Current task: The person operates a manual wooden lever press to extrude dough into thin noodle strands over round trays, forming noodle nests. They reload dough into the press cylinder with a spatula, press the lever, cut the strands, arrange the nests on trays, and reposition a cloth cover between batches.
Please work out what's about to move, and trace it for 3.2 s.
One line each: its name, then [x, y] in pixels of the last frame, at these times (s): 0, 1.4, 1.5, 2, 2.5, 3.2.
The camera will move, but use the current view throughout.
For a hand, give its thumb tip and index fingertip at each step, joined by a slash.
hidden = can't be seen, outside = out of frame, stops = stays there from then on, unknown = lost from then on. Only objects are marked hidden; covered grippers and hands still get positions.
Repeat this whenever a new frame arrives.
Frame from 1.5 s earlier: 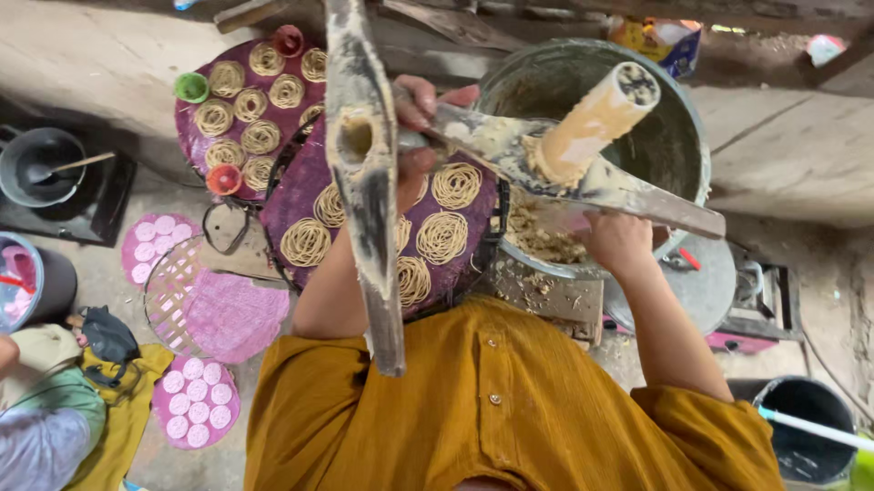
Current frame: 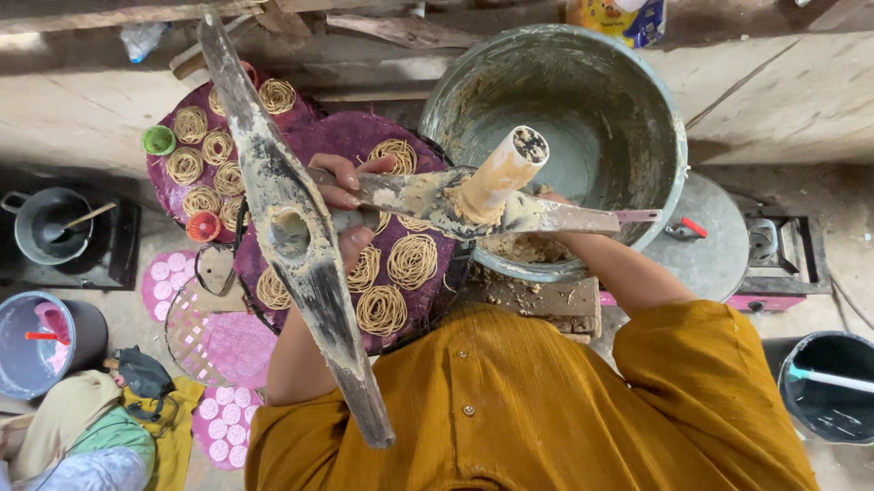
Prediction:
wooden press bar with dough cylinder: [291, 237] [517, 199] [510, 188] [497, 160] [511, 176] [512, 152]
wooden press bar with plunger: [478, 203] [555, 234] [552, 224] [545, 202] [554, 208] [512, 227]
wooden spatula: hidden [672, 142] [677, 178] [692, 133] [547, 163] [544, 113]
left hand: [376, 228]/[353, 205] [503, 209]/[499, 181] [498, 199]/[490, 178] [484, 173]/[475, 153] [502, 189]/[488, 167] [500, 157]/[487, 136]
right hand: [503, 204]/[499, 200] [607, 194]/[583, 151] [568, 204]/[535, 175] [694, 161]/[704, 112] [554, 179]/[590, 165] [580, 147]/[589, 121]

